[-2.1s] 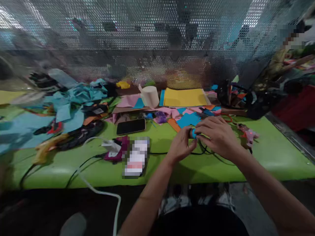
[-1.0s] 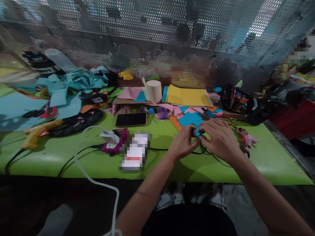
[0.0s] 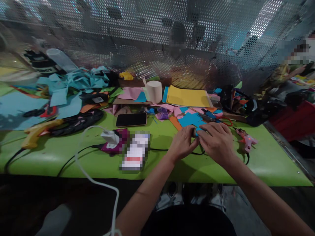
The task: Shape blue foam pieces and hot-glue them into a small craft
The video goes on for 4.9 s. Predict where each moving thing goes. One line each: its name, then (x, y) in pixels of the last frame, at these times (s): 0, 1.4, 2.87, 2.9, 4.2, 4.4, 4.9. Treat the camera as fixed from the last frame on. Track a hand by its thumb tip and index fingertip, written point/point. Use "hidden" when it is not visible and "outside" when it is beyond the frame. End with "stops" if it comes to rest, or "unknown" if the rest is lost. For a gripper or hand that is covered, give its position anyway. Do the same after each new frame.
folded blue foam craft: (196, 132) (196, 127) (193, 125) (193, 125) (192, 126) (193, 126) (195, 128)
left hand: (200, 138)/(197, 132) (194, 133)/(194, 129) (192, 133)/(191, 132) (193, 133)/(191, 132) (192, 133)/(190, 132) (193, 134)/(191, 132) (196, 135)/(194, 132)

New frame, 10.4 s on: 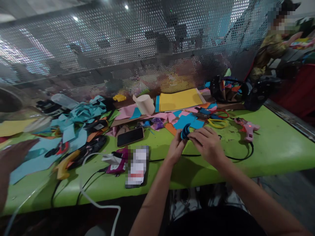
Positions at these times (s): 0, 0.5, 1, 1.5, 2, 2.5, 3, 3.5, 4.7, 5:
folded blue foam craft: (185, 132) (183, 132) (183, 133) (183, 134) (183, 133) (183, 133) (185, 132) (183, 131) (200, 140) (197, 140)
left hand: (187, 139)/(187, 135) (185, 139)/(186, 135) (184, 139)/(186, 135) (184, 140)/(186, 133) (185, 140)/(187, 136) (185, 140)/(186, 135) (187, 139)/(187, 132) (187, 136)/(186, 130) (197, 143)/(196, 136) (195, 143)/(194, 137)
right hand: (190, 138)/(187, 137) (194, 137)/(190, 136) (195, 138)/(191, 137) (195, 142)/(189, 139) (196, 140)/(192, 137) (196, 140)/(190, 138) (192, 143)/(187, 141) (195, 141)/(194, 138) (201, 144)/(196, 132) (201, 147)/(196, 135)

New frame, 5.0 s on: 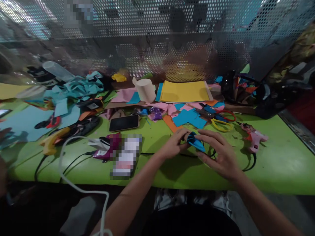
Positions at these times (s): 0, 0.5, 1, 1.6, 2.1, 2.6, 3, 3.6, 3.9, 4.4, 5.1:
right hand: (198, 152)/(195, 137) (199, 150)/(193, 143) (196, 155)/(192, 140) (193, 157)/(191, 141) (194, 156)/(190, 143) (198, 141)/(193, 140) (193, 141)/(192, 140) (191, 140)/(190, 140) (191, 140)/(191, 142) (191, 138)/(190, 142) (192, 139)/(189, 140)

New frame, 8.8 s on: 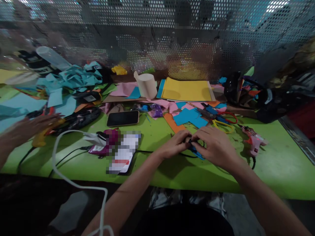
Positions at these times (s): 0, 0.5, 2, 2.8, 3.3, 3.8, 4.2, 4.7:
folded blue foam craft: (195, 148) (195, 148) (191, 142) (189, 142) (189, 143) (188, 145) stops
pink hot glue gun: (255, 140) (255, 140) (258, 138) (262, 136) (237, 129) (221, 144) (218, 145) (216, 146)
left hand: (193, 143)/(191, 142) (192, 142)/(191, 141) (187, 139)/(192, 139) (186, 140)/(190, 140) (186, 142)/(190, 139) stops
right hand: (193, 141)/(193, 142) (196, 138)/(196, 140) (255, 141)/(259, 138) (256, 147)/(265, 136) (233, 146)/(229, 140) (218, 154)/(211, 145) (218, 156)/(212, 151) (216, 155)/(211, 147)

